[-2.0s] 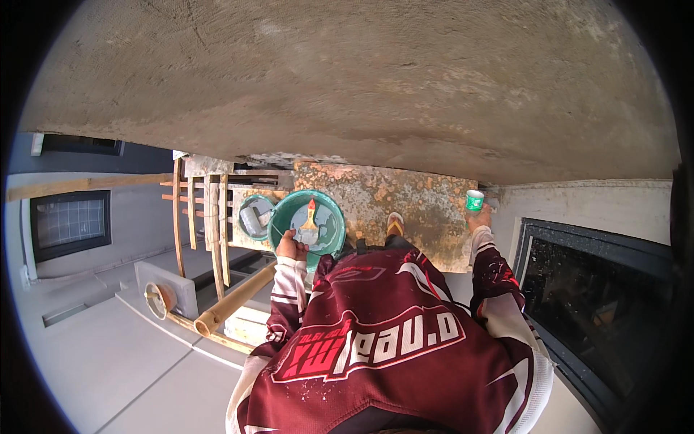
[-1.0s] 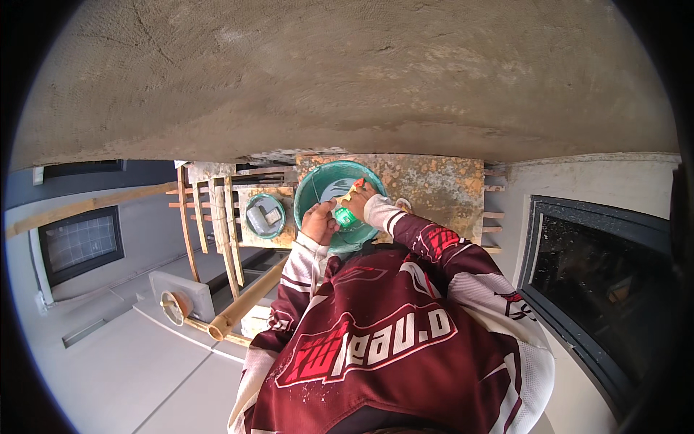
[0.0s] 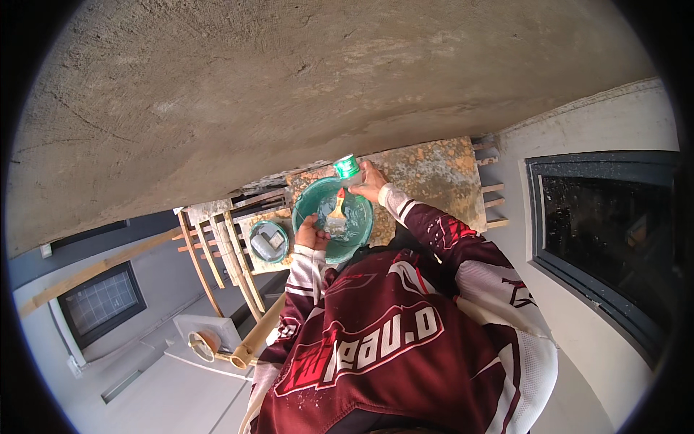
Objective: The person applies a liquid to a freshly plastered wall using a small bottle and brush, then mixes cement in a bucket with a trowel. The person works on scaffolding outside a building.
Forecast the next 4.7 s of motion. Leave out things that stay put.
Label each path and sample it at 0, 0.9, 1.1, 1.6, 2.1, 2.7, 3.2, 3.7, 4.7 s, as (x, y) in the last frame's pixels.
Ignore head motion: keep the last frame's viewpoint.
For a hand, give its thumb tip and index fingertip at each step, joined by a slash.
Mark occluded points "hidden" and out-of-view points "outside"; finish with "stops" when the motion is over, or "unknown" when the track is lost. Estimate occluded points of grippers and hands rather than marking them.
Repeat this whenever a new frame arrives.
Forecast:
large green plastic bucket: (333, 218) (313, 235) (315, 233) (312, 235) (312, 237) (310, 234) (308, 233) (308, 242) (293, 264)
cut plastic bottle with green label: (349, 173) (488, 158) (446, 143) (435, 137) (445, 153) (327, 227) (327, 222) (327, 216) (25, 226)
paintbrush with orange-tipped handle: (337, 212) (317, 228) (317, 227) (315, 229) (312, 230) (312, 219) (312, 219) hidden hidden
left hand: (314, 214)/(314, 216) (291, 239)/(290, 244) (291, 239)/(291, 243) (291, 242)/(294, 243) (294, 242)/(297, 243) (305, 228)/(308, 230) (318, 222)/(320, 225) (306, 222)/(312, 221) (277, 248)/(284, 247)
right hand: (354, 189)/(362, 167) (490, 172)/(497, 153) (458, 157)/(458, 135) (434, 153)/(443, 133) (456, 166)/(458, 146) (343, 217)/(327, 210) (344, 221)/(336, 211) (338, 223)/(323, 205) (41, 236)/(36, 206)

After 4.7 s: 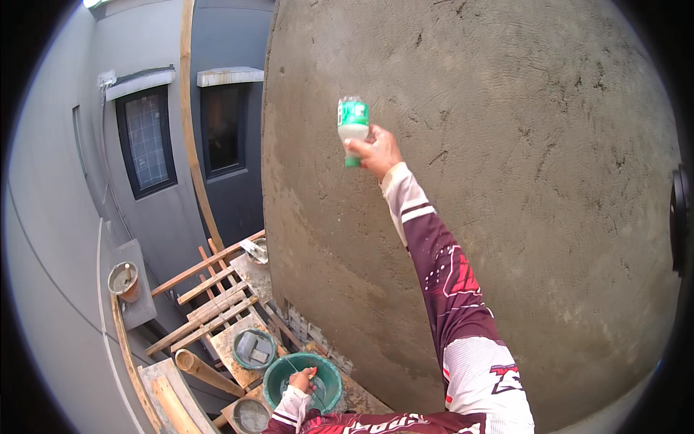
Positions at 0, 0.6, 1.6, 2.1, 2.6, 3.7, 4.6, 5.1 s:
large green plastic bucket: (303, 386) (306, 375) (327, 378) (285, 381) (287, 374) (311, 378) (324, 374) (352, 370)
cut plastic bottle with green label: (354, 127) (347, 316) (339, 375) (330, 73) (314, 266) (333, 318) (336, 367) (342, 387)
paintbrush with orange-tipped handle: hidden hidden hidden hidden hidden (319, 371) (348, 369) (366, 367)
left hand: (311, 369)/(313, 374) (319, 356)/(317, 363) (345, 361)/(343, 368) (305, 357)/(302, 364) (298, 350)/(295, 356) (320, 355)/(319, 362) (335, 357)/(331, 361) (364, 364)/(355, 370)
right hand: (351, 154)/(359, 143) (352, 328)/(350, 308) (338, 385)/(338, 365) (328, 93)/(341, 88) (319, 278)/(318, 263) (337, 328)/(342, 310) (344, 371)/(337, 357) (339, 382)/(338, 376)

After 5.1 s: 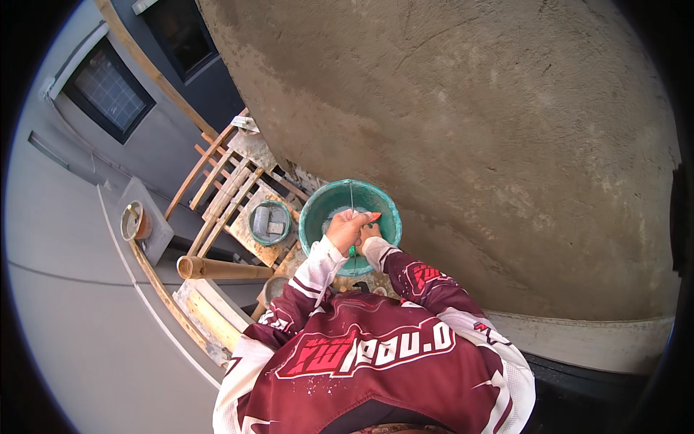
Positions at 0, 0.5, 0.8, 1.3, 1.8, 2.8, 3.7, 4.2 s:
large green plastic bucket: (350, 226) (333, 248) (314, 240) (326, 241) (370, 237) (329, 236) (365, 243) (407, 241)
cut plastic bottle with green label: (355, 245) (344, 198) hidden (400, 131) (366, 250) (371, 29) (370, 236) (369, 259)
paintbrush with orange-tipped handle: (367, 220) (342, 245) (326, 243) (339, 237) (385, 234) (337, 241) (366, 245) (420, 240)
left hand: (364, 216)/(354, 225) (337, 224)/(335, 232) (328, 222)/(327, 225) (337, 217)/(335, 222) (386, 219)/(376, 223) (344, 220)/(343, 227) (370, 224)/(363, 228) (409, 235)/(403, 240)
right hand: (350, 240)/(349, 233) (351, 213)/(352, 190) unknown

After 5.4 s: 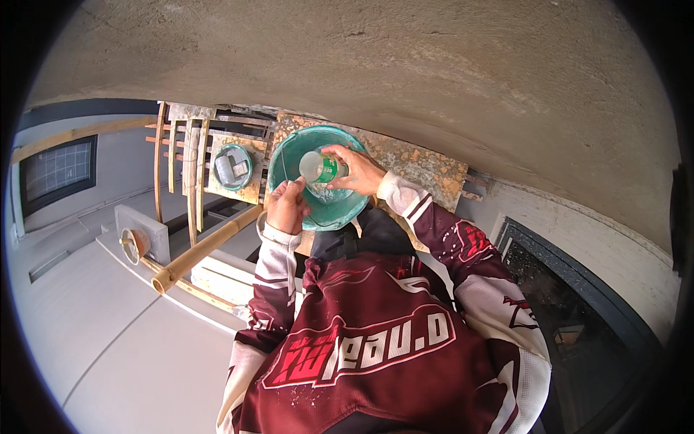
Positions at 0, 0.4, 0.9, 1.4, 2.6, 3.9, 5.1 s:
large green plastic bucket: (320, 177) (269, 199) (260, 215) (270, 213) (325, 213) (338, 208) (322, 217)
cut plastic bottle with green label: (323, 168) (297, 179) (297, 181) (300, 182) (331, 178) (358, 187) (348, 176)
paintbrush with orange-tipped handle: hidden (272, 196) (264, 206) (280, 208) hidden (353, 189) hidden
left hand: (300, 179)/(293, 191) (265, 194)/(264, 203) (253, 202)/(253, 212) (268, 200)/(269, 196) (316, 188)/(315, 194) (346, 190)/(338, 207) (331, 190)/(331, 198)
right hand: (331, 190)/(326, 153) (310, 198)/(298, 163) (306, 200)/(299, 166) (305, 192)/(299, 166) (343, 195)/(329, 168) (359, 178)/(359, 169) (368, 187)/(354, 166)

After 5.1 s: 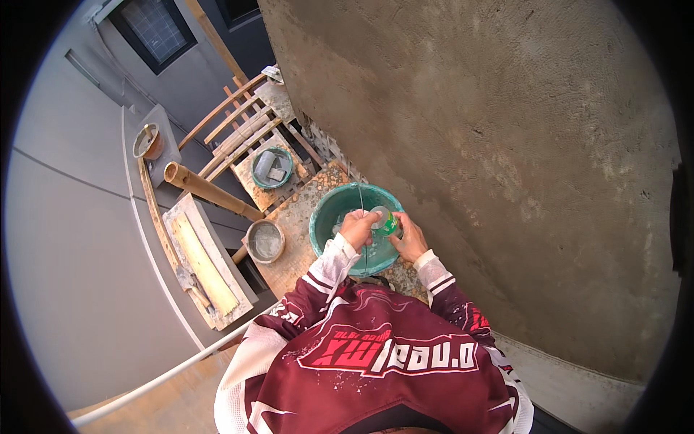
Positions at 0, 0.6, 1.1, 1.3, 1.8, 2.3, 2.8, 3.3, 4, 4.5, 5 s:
large green plastic bucket: (358, 228) (348, 226) (356, 207) (365, 205) (361, 187) (372, 187) (387, 200) (377, 208) (376, 185) (359, 172) (332, 157)
cut plastic bottle with green label: (385, 221) (397, 222) (395, 215) (419, 200) hidden (499, 338) hidden (420, 220) (366, 212) (339, 209) (403, 207)
paintbrush with orange-tipped handle: hidden (362, 218) (362, 218) hidden hidden hidden hidden (393, 209) (392, 188) (373, 174) (340, 160)
left hand: (380, 214)/(376, 219) (365, 207)/(358, 215) (352, 201)/(359, 202) (373, 192)/(377, 195) (384, 181)/(385, 185) (398, 184)/(396, 188) (396, 189)/(391, 192) (398, 196)/(393, 200) (389, 185)/(384, 190) (368, 167)/(357, 168) (345, 143)/(344, 149)
right hand: (392, 238)/(395, 217) (398, 237)/(408, 217) (392, 228)/(403, 210) (415, 222)/(421, 196) unknown

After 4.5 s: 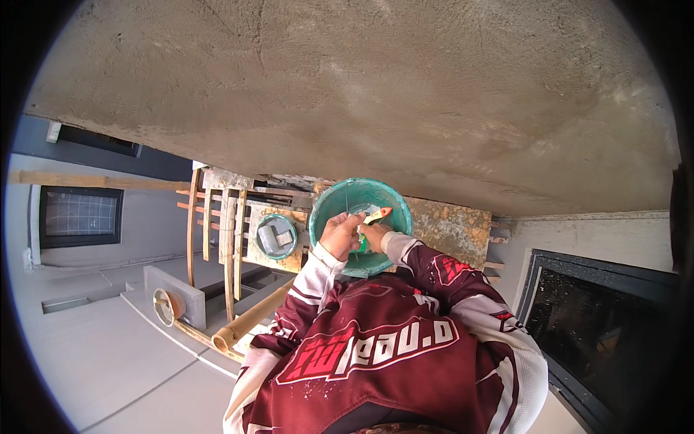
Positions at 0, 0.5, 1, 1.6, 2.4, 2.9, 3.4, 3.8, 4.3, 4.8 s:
large green plastic bucket: (360, 226) (321, 216) (336, 194) (334, 213) (364, 233) (365, 233) (345, 220) (344, 225) (370, 231) (380, 240)
cut plastic bottle with green label: (361, 241) (415, 206) (673, 210) (578, 100) (358, 226) (399, 223) (642, 208) (610, 168) (373, 231) (369, 234)
paintbrush with orange-tipped handle: (373, 217) (329, 213) (334, 214) (339, 216) (377, 235) (371, 236) (356, 218) (355, 225) (388, 233) (394, 246)
left hand: (363, 214)/(355, 223) (320, 195)/(323, 200) (334, 180)/(332, 186) (338, 195)/(334, 201) (374, 224)/(365, 221) (375, 211)/(370, 211) (358, 198)/(355, 203) (356, 205)/(352, 207) (382, 228)/(370, 227) (401, 233)/(387, 229)
right hand: (371, 243)/(364, 231) (403, 218)/(424, 205) (667, 210)/(667, 209) (569, 147)/(588, 101) (364, 219)/(370, 209) (390, 240)/(411, 227) (631, 209)/(637, 213) (603, 199)/(615, 171) (384, 229)/(384, 224) (374, 243)/(375, 225)

